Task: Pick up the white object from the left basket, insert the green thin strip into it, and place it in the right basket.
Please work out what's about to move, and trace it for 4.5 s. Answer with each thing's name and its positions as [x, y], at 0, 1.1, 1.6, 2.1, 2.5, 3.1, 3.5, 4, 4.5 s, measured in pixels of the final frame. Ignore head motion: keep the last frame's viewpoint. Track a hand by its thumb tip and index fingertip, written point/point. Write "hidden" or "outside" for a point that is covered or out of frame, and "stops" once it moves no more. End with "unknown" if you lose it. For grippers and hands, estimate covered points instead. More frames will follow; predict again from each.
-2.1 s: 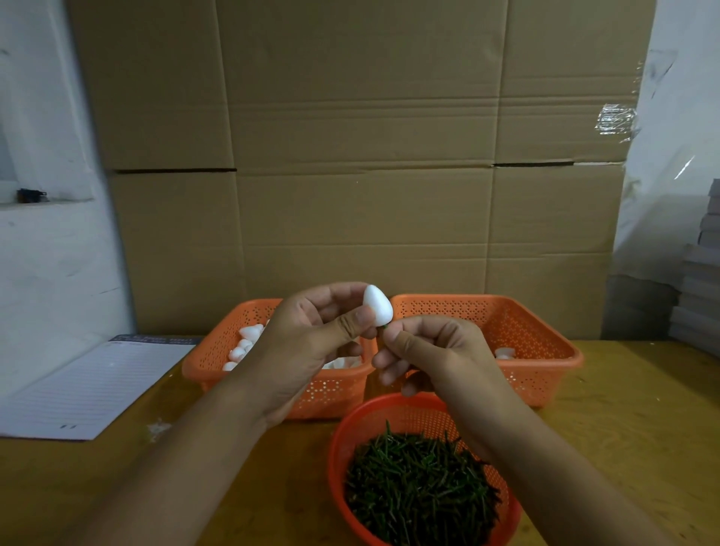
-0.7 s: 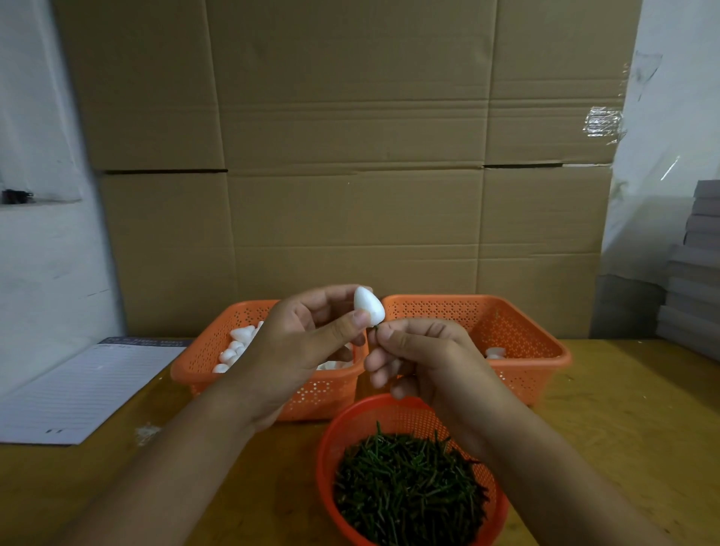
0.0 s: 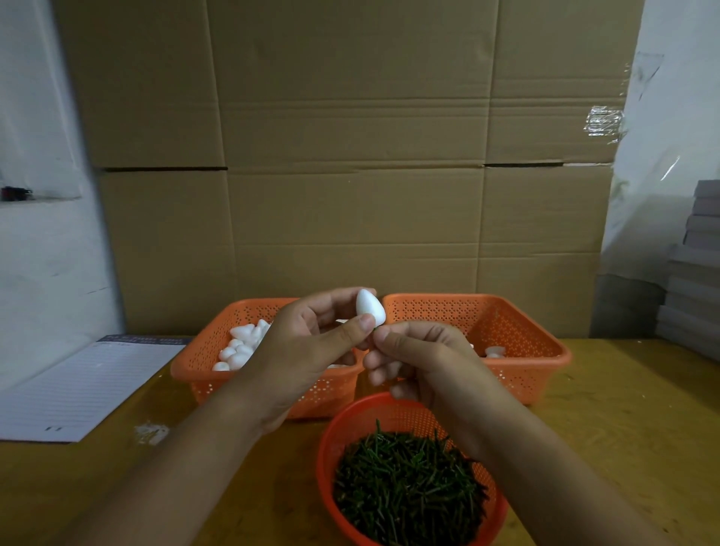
white foam bud: [370, 307] [366, 306] [366, 309] [369, 303] [371, 306] [425, 313] [465, 339] hidden hidden
short green stem: hidden [372, 330] hidden hidden hidden [432, 325] [471, 347] hidden hidden
left hand: [370, 318]/[379, 292] [368, 313]/[378, 293] [378, 314]/[377, 301] [374, 314]/[373, 293] [372, 313]/[375, 296] [313, 315]/[319, 318] [326, 360]/[298, 393] [279, 331]/[261, 369] [286, 337]/[264, 350]
right hand: [370, 333]/[363, 343] [375, 327]/[364, 348] [377, 332]/[368, 346] [373, 328]/[362, 350] [369, 332]/[360, 352] [437, 329]/[429, 339] [482, 348]/[488, 378] [467, 340]/[474, 375] [405, 347]/[393, 341]

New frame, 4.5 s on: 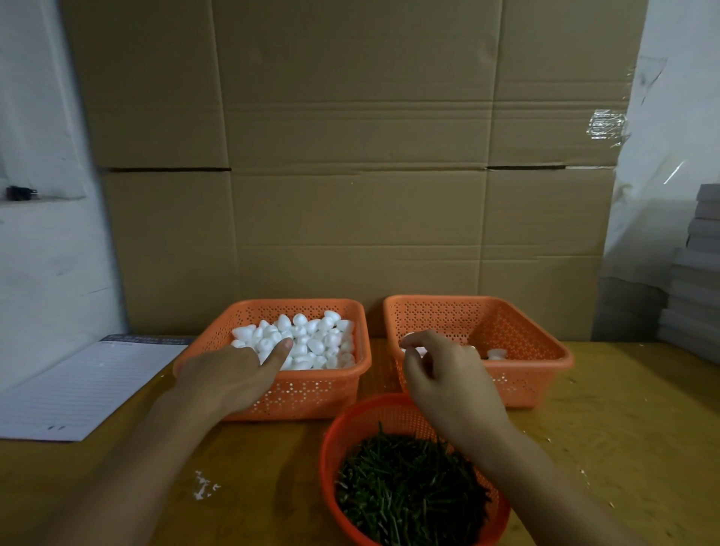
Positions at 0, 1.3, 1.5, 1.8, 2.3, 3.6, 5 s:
left hand: [288, 338]/[266, 351] [290, 343]/[274, 364] [289, 345]/[277, 361] [287, 345]/[272, 365] [286, 343]/[271, 371] [264, 348]/[262, 373] [288, 307]/[291, 298]
right hand: [408, 348]/[396, 342] [413, 348]/[394, 342] [414, 349]/[394, 343] [414, 349]/[395, 344] [415, 348]/[395, 342] [391, 459]/[366, 449] [399, 419]/[361, 412]

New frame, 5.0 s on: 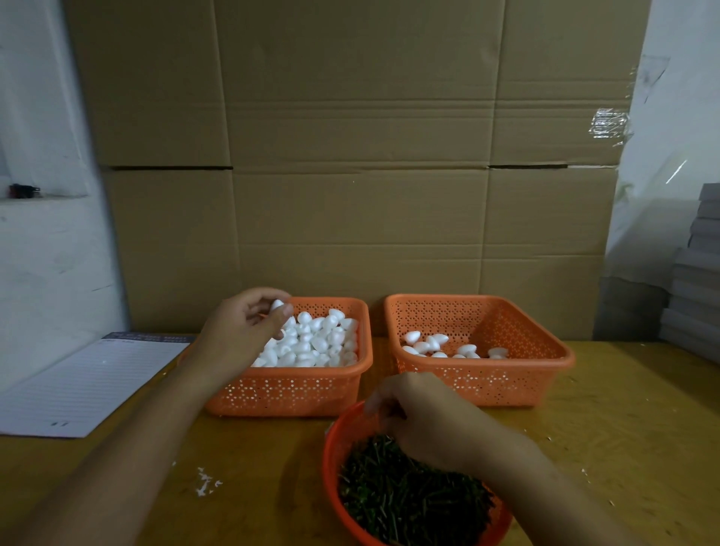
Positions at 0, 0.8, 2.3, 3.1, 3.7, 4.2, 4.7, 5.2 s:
white foam bud: [278, 307] [362, 321] [343, 292] [354, 294] [354, 303] [342, 289] [344, 295] [348, 298]
short green stem: hidden hidden hidden hidden hidden hidden [385, 352] [383, 322]
left hand: [290, 305]/[293, 296] [378, 352]/[378, 307] [345, 267]/[359, 284] [369, 313]/[375, 274] [376, 325]/[370, 285] [339, 273]/[362, 296] [343, 276]/[366, 289] [358, 309]/[370, 276]
right hand: [400, 417]/[362, 410] [403, 454]/[364, 445] [393, 418]/[382, 436] [400, 436]/[371, 440] [399, 437]/[370, 441] [374, 417]/[373, 425] [389, 352]/[373, 350] [397, 329]/[379, 316]

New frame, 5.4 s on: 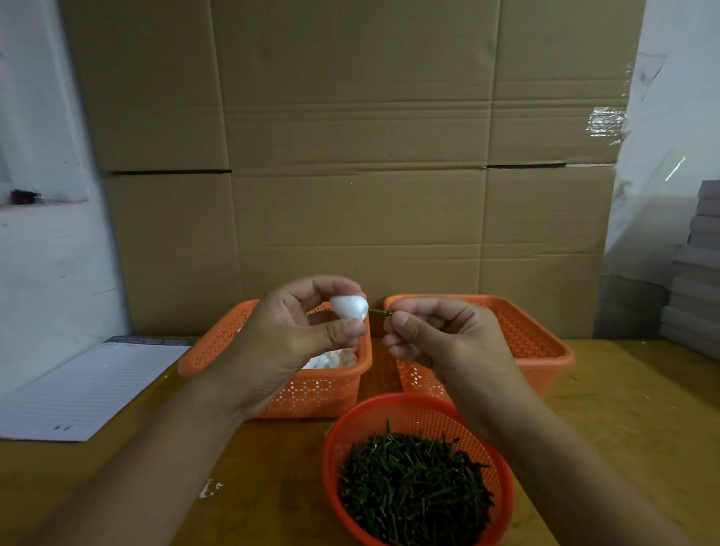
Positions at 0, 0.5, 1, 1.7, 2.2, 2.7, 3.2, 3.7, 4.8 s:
white foam bud: [349, 306] [346, 305] [356, 317] [358, 323] [363, 312] [374, 308] [375, 303] [373, 303] [375, 309]
left hand: [367, 330]/[363, 295] [366, 329]/[359, 294] [379, 340]/[371, 302] [376, 347]/[376, 310] [379, 336]/[370, 278] [374, 320]/[377, 298] [380, 312]/[380, 292] [387, 321]/[373, 300] [367, 306]/[379, 293]
right hand: [392, 322]/[386, 313] [393, 313]/[394, 325] [384, 322]/[385, 329] [388, 327]/[381, 338] [378, 333]/[366, 350] [378, 336]/[371, 346] [380, 330]/[372, 339] [375, 333]/[373, 336] [376, 337]/[372, 351]

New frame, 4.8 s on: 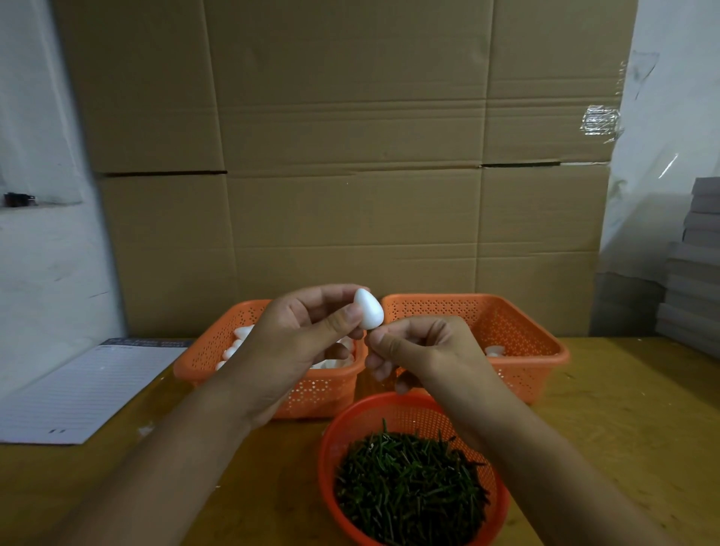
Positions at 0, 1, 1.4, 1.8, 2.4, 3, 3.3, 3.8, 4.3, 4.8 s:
white foam bud: [369, 308] [375, 304] [370, 310] [377, 301] [445, 319] hidden hidden hidden hidden hidden
short green stem: hidden hidden hidden [378, 322] [446, 326] hidden hidden hidden hidden hidden
left hand: [361, 306]/[373, 293] [361, 303]/[368, 286] [367, 317]/[369, 295] [329, 293]/[341, 284] [295, 337]/[283, 369] [324, 357]/[300, 389] [324, 348]/[304, 380] [332, 340]/[316, 333] [335, 343]/[324, 314] [336, 352]/[330, 328]
right hand: [371, 337]/[366, 351] [376, 332]/[370, 347] [371, 338]/[367, 356] [381, 326]/[370, 341] [440, 329]/[429, 338] [420, 350]/[414, 357] [372, 386]/[367, 391] [377, 376]/[370, 384] stops

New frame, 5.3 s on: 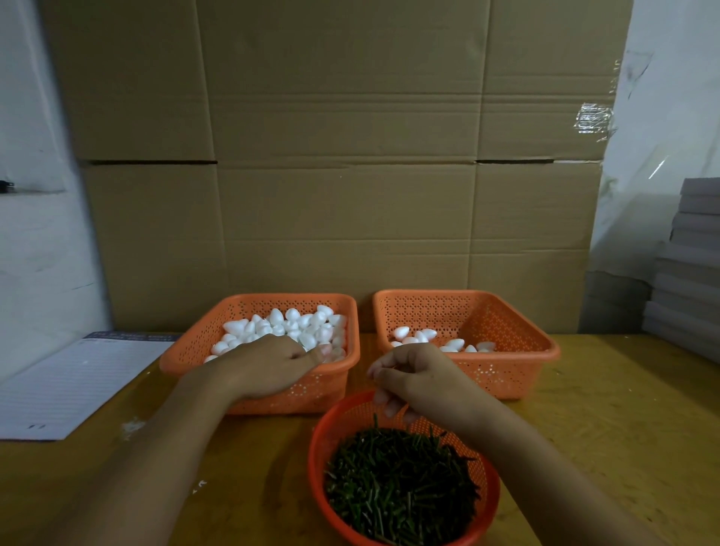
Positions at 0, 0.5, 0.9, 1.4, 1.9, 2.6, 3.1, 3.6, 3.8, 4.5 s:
white foam bud: hidden hidden hidden [320, 309] [352, 320] [348, 293] [340, 290] [352, 299] [355, 304] [348, 283]
left hand: [325, 346]/[322, 349] [328, 346]/[312, 357] [299, 328]/[288, 353] [345, 313]/[335, 305] [374, 346]/[361, 312] [341, 282]/[367, 285] [333, 268]/[361, 288] [377, 330]/[367, 292] [373, 334]/[374, 292] [347, 275]/[368, 275]
right hand: [377, 369]/[367, 378] [361, 412]/[356, 405] [367, 464]/[351, 452] [378, 442]/[364, 447] [377, 446]/[363, 450] [378, 445]/[366, 449] [377, 444]/[364, 448] [378, 444]/[365, 449] [379, 445]/[366, 450] [390, 424]/[370, 431]

